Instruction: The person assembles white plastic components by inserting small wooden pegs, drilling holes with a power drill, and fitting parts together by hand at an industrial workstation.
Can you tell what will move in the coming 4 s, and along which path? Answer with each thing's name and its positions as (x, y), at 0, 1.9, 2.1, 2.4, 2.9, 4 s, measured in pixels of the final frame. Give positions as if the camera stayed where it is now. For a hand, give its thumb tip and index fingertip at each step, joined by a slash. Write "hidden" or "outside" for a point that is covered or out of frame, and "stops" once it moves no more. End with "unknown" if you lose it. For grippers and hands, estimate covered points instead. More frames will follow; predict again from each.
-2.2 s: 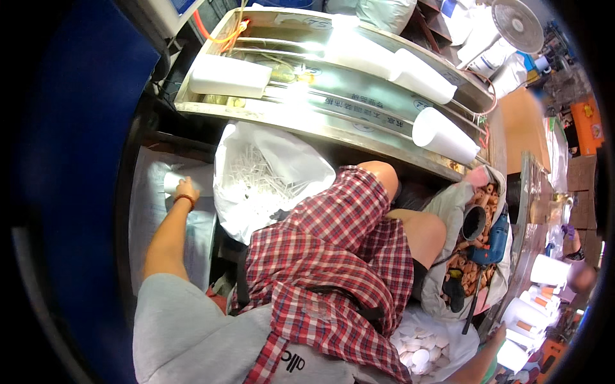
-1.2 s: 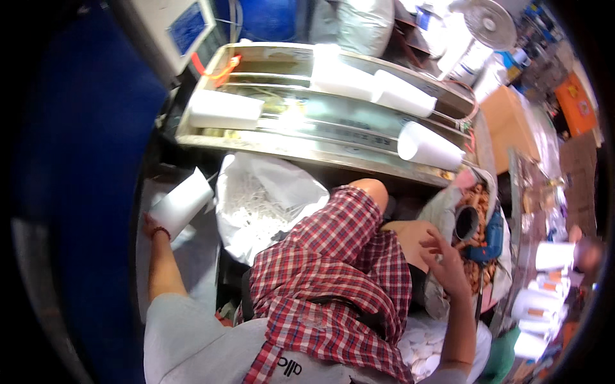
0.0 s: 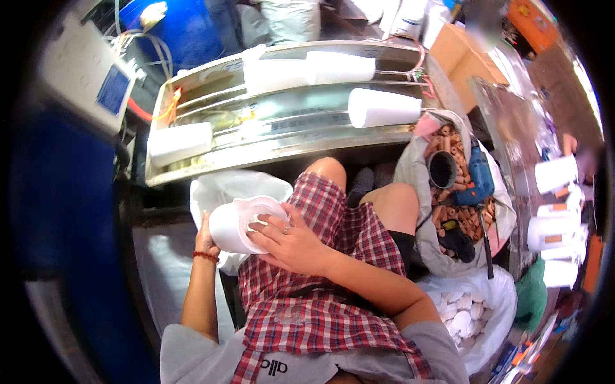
white plastic jug: (246, 226) (316, 116) stops
white plastic jug: (181, 143) (189, 106) (221, 92) (278, 84) (237, 91) (301, 93)
black cloth glove: (457, 242) (492, 206) (421, 108) (217, 82) (284, 47) (272, 103)
left hand: (206, 210)/(222, 211) (192, 94)/(175, 87) (217, 87)/(196, 87) (239, 104)/(218, 95) (217, 115)/(199, 104) (233, 135)/(225, 123)
right hand: (264, 256)/(253, 234) (504, 214)/(498, 199) (432, 120)/(429, 106) (211, 96)/(224, 62) (278, 66)/(280, 39) (256, 149)/(258, 117)

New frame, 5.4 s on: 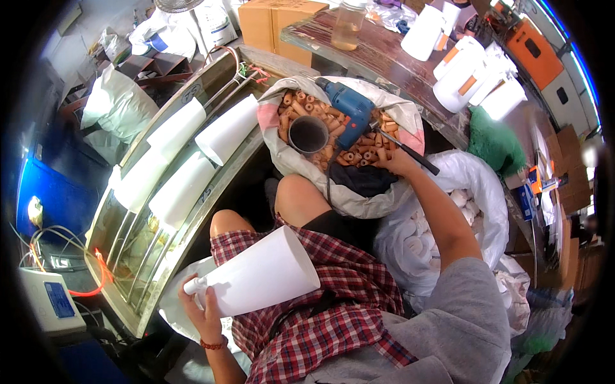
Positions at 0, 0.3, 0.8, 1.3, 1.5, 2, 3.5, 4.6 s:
white plastic jug: (258, 274) (260, 271) (260, 279) (260, 279) (264, 283) (269, 283) (269, 273) (178, 195)
wooden handle peg: hidden (362, 146) (226, 263) (220, 265) (226, 267) (229, 270) (217, 260) (198, 237)
left hand: (207, 289)/(195, 281) (213, 287)/(201, 276) (220, 280)/(202, 269) (223, 281)/(204, 271) (231, 285)/(205, 274) (245, 286)/(210, 273) (225, 279)/(212, 261) (188, 228)/(193, 222)
right hand: (377, 163)/(385, 162) (360, 159)/(364, 147) (239, 270)/(224, 254) (239, 266)/(219, 257) (229, 276)/(224, 269) (229, 282)/(235, 270) (293, 237)/(291, 221) (445, 218)/(450, 202)

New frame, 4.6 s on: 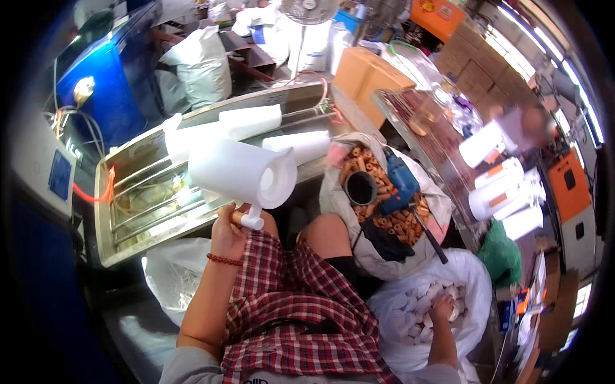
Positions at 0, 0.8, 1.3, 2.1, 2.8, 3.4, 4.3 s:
white plastic jug: (240, 173) (220, 186) (216, 186) (208, 187) (216, 186) (270, 275) (278, 276)
wooden handle peg: (235, 217) (219, 232) (212, 233) (207, 235) (191, 222) (220, 232) (261, 243)
left hand: (232, 204)/(238, 203) (217, 221)/(222, 218) (210, 221)/(217, 215) (202, 224)/(207, 219) (193, 219)/(191, 221) (284, 245)/(284, 238) (345, 176)/(341, 171)
right hand: (435, 308)/(444, 296) (260, 214)/(254, 169) (272, 209)/(247, 183) (266, 207)/(258, 161) (273, 239)/(264, 228) (396, 206)/(391, 208) (409, 185)/(401, 187)

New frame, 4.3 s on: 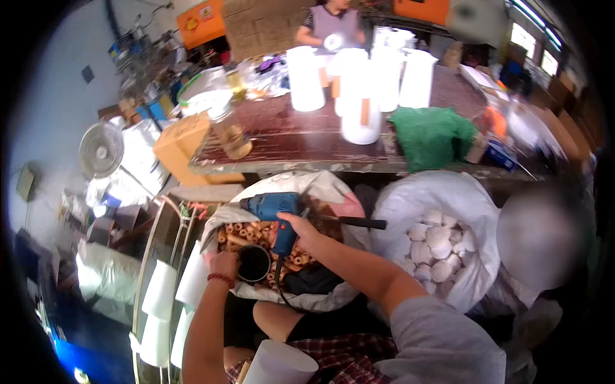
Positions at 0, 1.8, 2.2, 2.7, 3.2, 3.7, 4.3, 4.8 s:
white plastic jug: (279, 367) (279, 367) (279, 367) (292, 383) outside outside stops
blue power drill: (276, 211) (290, 311) (290, 310) (293, 309) (296, 310) (296, 313) (291, 322) (290, 323)
wooden handle peg: (244, 372) (244, 372) (244, 372) outside outside outside outside outside
small dark screw: hidden (223, 359) (222, 359) (237, 359) (252, 362) (253, 367) hidden hidden
left hand: (238, 262)/(233, 263) (217, 363)/(215, 358) (220, 363)/(213, 357) outside outside outside outside/(234, 383) outside
right hand: (278, 213)/(276, 221) (310, 308)/(307, 306) (311, 306)/(309, 307) (316, 300)/(312, 306) (317, 301)/(312, 306) (317, 303)/(311, 304) (311, 313)/(304, 311) (315, 317)/(301, 312)

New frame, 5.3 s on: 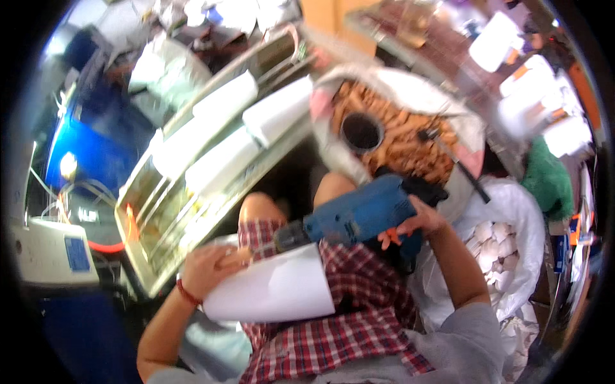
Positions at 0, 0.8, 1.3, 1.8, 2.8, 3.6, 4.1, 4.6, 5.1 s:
white plastic jug: (269, 287) (297, 281) (297, 285) (326, 265) (544, 121) (537, 102) stops
blue power drill: (363, 213) (407, 96) (407, 102) stops
wooden handle peg: (235, 257) (258, 292) (248, 281) (413, 194) (537, 91) (530, 104) (536, 107) stops
left hand: (239, 268)/(231, 252) (277, 294)/(254, 288) (241, 266)/(239, 253) (167, 254)/(167, 233) (268, 206)/(274, 208) (251, 226)/(256, 231) (241, 231)/(244, 232) (201, 278)/(189, 280) (231, 319)/(224, 315)
right hand: (402, 231)/(387, 227) (409, 101)/(401, 103) (278, 258)/(264, 232) (297, 219)/(310, 203) (536, 112)/(537, 121) (510, 119)/(511, 123) (415, 127)/(411, 128) (321, 195)/(324, 192) (341, 168)/(341, 178)

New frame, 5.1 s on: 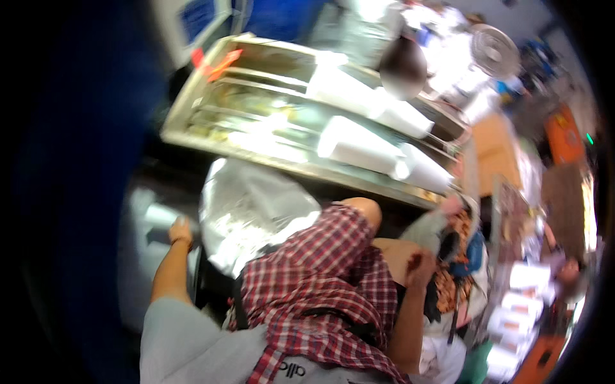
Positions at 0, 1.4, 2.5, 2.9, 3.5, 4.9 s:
white plastic jug: (163, 217) (166, 200) (280, 237) (295, 237) (273, 210) (279, 109)
left hand: (190, 231)/(187, 221) (183, 197)/(186, 194) (229, 196)/(245, 207) (268, 185)/(281, 196) (277, 181)/(285, 189) (237, 80)/(239, 89)
right hand: (425, 248)/(419, 252) (391, 239)/(393, 240) (280, 270)/(287, 243) (269, 275)/(261, 251) (488, 297)/(494, 290) (394, 265)/(396, 266)

